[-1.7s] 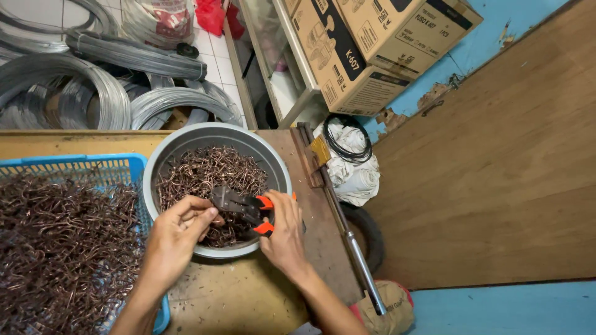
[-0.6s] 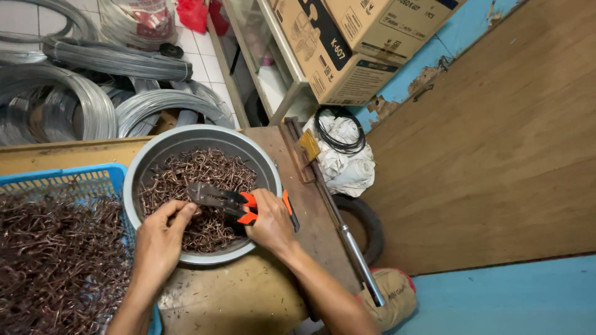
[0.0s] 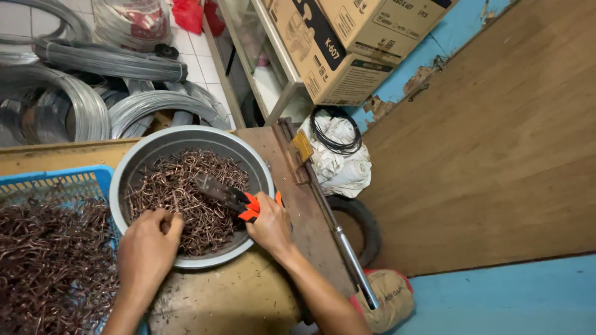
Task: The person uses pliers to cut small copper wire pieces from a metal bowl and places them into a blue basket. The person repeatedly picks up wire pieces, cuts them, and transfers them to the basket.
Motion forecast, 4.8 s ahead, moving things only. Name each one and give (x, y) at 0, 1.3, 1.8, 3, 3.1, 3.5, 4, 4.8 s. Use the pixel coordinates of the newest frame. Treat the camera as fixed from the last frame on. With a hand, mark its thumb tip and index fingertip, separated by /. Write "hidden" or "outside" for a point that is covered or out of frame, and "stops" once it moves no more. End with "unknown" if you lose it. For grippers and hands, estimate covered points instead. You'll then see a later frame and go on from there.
orange-handled cutting pliers: (234, 199) (222, 208) (223, 207) (224, 206) (220, 205) (229, 192) (228, 188) (210, 202)
small bent copper wire piece: hidden hidden (87, 248) (142, 222) (145, 220) (147, 218) (154, 213) (165, 215)
left hand: (178, 217)/(173, 222) (90, 258)/(91, 256) (90, 254)/(86, 248) (144, 231)/(141, 218) (148, 231)/(144, 216) (145, 226)/(143, 221) (147, 221)/(153, 212) (158, 227)/(162, 216)
right hand: (255, 215)/(256, 210) (247, 216)/(249, 219) (238, 215)/(249, 218) (232, 224)/(233, 208) (227, 223)/(229, 214) (226, 209)/(239, 209) (228, 214)/(235, 205) (238, 234)/(229, 224)

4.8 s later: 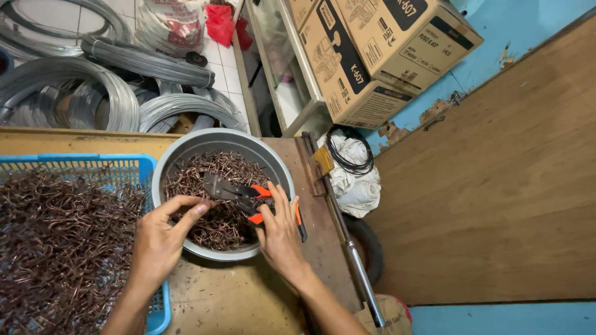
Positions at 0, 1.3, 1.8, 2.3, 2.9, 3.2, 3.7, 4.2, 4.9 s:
orange-handled cutting pliers: (244, 196) (248, 202) (249, 201) (249, 202) (251, 206) (250, 199) stops
left hand: (203, 210)/(206, 202) (206, 212)/(210, 206) (212, 212)/(212, 203) (213, 207)/(211, 206) (215, 212)/(217, 209) (221, 211)/(221, 208) (210, 220)/(201, 206) (138, 249)/(123, 231) (135, 234)/(132, 233)
right hand: (265, 229)/(260, 219) (272, 227)/(271, 194) (277, 221)/(269, 193) (271, 221)/(267, 210) (273, 220)/(274, 221) (271, 205)/(275, 206) (273, 222)/(274, 211) (272, 220)/(270, 210) (273, 221)/(269, 209)

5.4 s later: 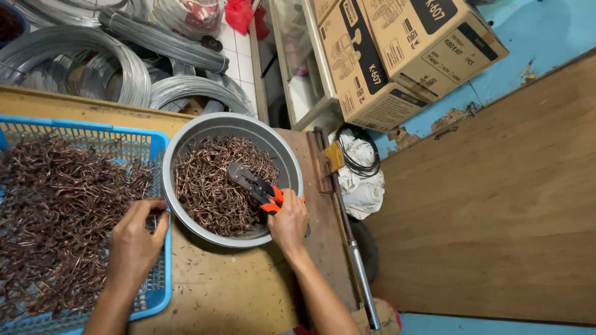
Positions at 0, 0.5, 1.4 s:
small bent copper wire piece: (165, 207) (161, 207) (148, 204)
left hand: (165, 219)/(163, 208) (159, 216)/(156, 198) (149, 210)/(142, 203)

